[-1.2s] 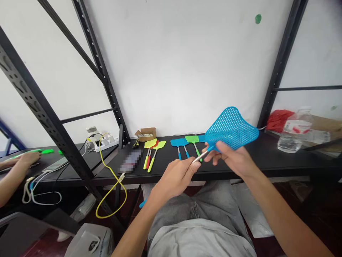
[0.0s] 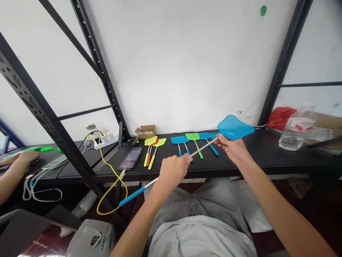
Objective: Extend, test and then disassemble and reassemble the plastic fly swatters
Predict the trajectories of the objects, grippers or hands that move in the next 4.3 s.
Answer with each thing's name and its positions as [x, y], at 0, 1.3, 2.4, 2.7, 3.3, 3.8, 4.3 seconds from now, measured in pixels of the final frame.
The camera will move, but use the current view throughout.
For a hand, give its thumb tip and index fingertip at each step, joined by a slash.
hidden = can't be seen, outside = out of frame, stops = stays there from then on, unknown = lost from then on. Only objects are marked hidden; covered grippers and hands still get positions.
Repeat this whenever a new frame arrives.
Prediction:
blue telescopic fly swatter: [196, 152] [210, 144] [211, 141] [211, 142] [193, 138] [180, 146] [174, 145]
left hand: [191, 159]/[185, 163] [185, 158]/[182, 166] [175, 156]/[168, 164] [169, 156]/[163, 163] [175, 149]/[175, 147] [171, 141]/[174, 153] [162, 141]/[159, 151]
right hand: [216, 135]/[217, 137] [227, 131]/[222, 137] [237, 127]/[230, 133] [249, 124]/[243, 131] [233, 127]/[228, 131] [213, 136]/[205, 140] [218, 134]/[212, 136]

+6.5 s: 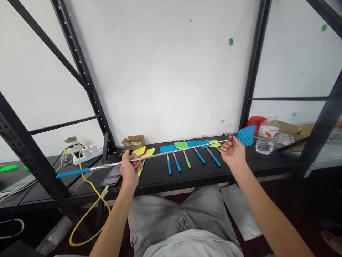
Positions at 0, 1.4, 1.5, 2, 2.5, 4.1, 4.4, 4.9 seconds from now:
blue telescopic fly swatter: [169, 152] [174, 153] [174, 153] [176, 150] [175, 149] [167, 159] [168, 158] [172, 157]
left hand: [131, 150]/[133, 164] [119, 155]/[121, 167] [125, 154]/[127, 167] [118, 150]/[119, 164] [105, 153]/[108, 167] [104, 154]/[103, 168] [114, 153]/[114, 166] [98, 156]/[95, 168]
right hand: [232, 137]/[231, 138] [245, 134]/[240, 139] [240, 134]/[233, 138] [252, 135]/[252, 139] [259, 137]/[259, 132] unknown

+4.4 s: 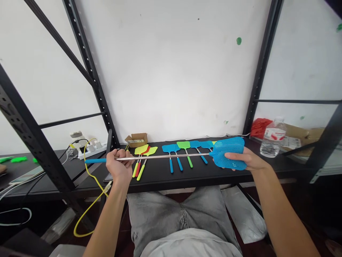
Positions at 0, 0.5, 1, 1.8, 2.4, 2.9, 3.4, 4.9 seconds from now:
blue telescopic fly swatter: [171, 156] [173, 158] [174, 158] [189, 160] [173, 153] [159, 156] [162, 160] [161, 160]
yellow telescopic fly swatter: [145, 162] [145, 162] [145, 162] [145, 162] [145, 162] [145, 162] [145, 162] [155, 157]
left hand: [118, 149]/[118, 162] [103, 152]/[100, 164] [131, 150]/[129, 161] [173, 166]/[175, 164] [166, 161]/[167, 159] [165, 163]/[167, 164] [169, 172]/[170, 167] [154, 165]/[156, 158]
right hand: [226, 156]/[218, 153] [233, 153]/[226, 150] [208, 157]/[202, 154] [210, 144]/[209, 140] [210, 144]/[208, 140] [208, 146]/[205, 143] [207, 146]/[203, 144] [199, 151]/[196, 151]

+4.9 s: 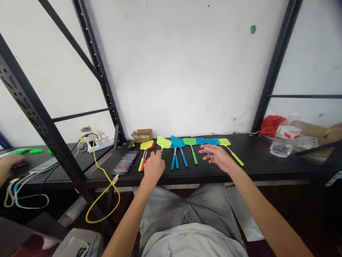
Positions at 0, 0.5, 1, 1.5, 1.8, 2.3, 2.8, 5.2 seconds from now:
yellow telescopic fly swatter: [161, 152] [184, 154] [194, 157] [196, 158] [197, 158] [198, 156] [197, 154] [187, 153]
left hand: [160, 160]/[161, 153] [180, 162]/[184, 153] [193, 163]/[195, 170] [195, 163]/[195, 172] [193, 166]/[190, 173] [180, 166]/[179, 172] [180, 165]/[179, 168] [173, 167]/[173, 172]
right hand: [205, 147]/[202, 147] [198, 149]/[193, 152] [197, 149]/[194, 152] [201, 145]/[200, 149] [209, 141]/[207, 144] [231, 136]/[231, 139] [223, 136]/[220, 139] [196, 146]/[194, 154]

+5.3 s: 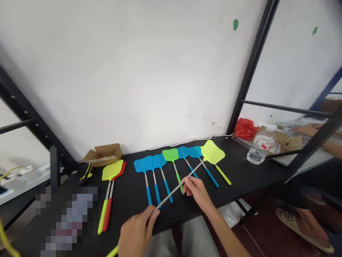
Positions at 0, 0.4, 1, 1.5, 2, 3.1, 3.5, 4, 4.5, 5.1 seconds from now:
yellow telescopic fly swatter: [172, 193] [175, 203] [171, 203] [170, 195] [179, 195] [155, 193] [156, 198] [154, 199] stops
left hand: [156, 214]/[156, 216] [158, 218]/[154, 219] [150, 224]/[145, 225] [131, 220]/[127, 220] [125, 220]/[123, 219] [123, 207]/[133, 206] [123, 208]/[123, 220] [123, 210]/[124, 216] [121, 212]/[124, 213] [110, 210]/[121, 218]
right hand: [186, 178]/[183, 188] [190, 183]/[188, 192] [194, 180]/[190, 183] [209, 176]/[206, 176] [214, 179]/[210, 178] [209, 179]/[203, 178] [205, 179]/[198, 180] [203, 178]/[197, 180] [202, 179]/[197, 181] [207, 176]/[201, 178]

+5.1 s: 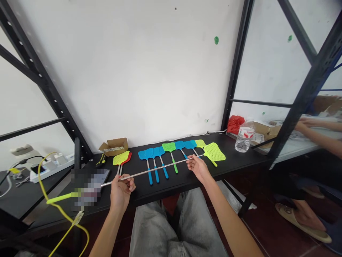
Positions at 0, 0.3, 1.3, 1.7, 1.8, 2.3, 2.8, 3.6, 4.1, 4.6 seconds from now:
yellow telescopic fly swatter: [151, 170] [151, 172] [148, 175] [144, 175] [143, 175] [142, 178] [145, 176] [150, 175] [154, 173] [160, 173]
left hand: [120, 174]/[128, 180] [120, 175]/[124, 185] [131, 176]/[134, 189] [126, 177]/[126, 188] [120, 177]/[123, 188] [117, 180]/[119, 192] [114, 179]/[120, 191] [124, 178]/[125, 191] [111, 180]/[115, 193] [137, 177]/[139, 191]
right hand: [193, 155]/[189, 158] [204, 151]/[197, 154] [185, 156]/[177, 158] [199, 153]/[190, 155] [200, 154]/[193, 157] [196, 154]/[192, 157] [197, 154]/[190, 156] [190, 155]/[183, 158] [200, 155]/[192, 159] [186, 157]/[180, 162]

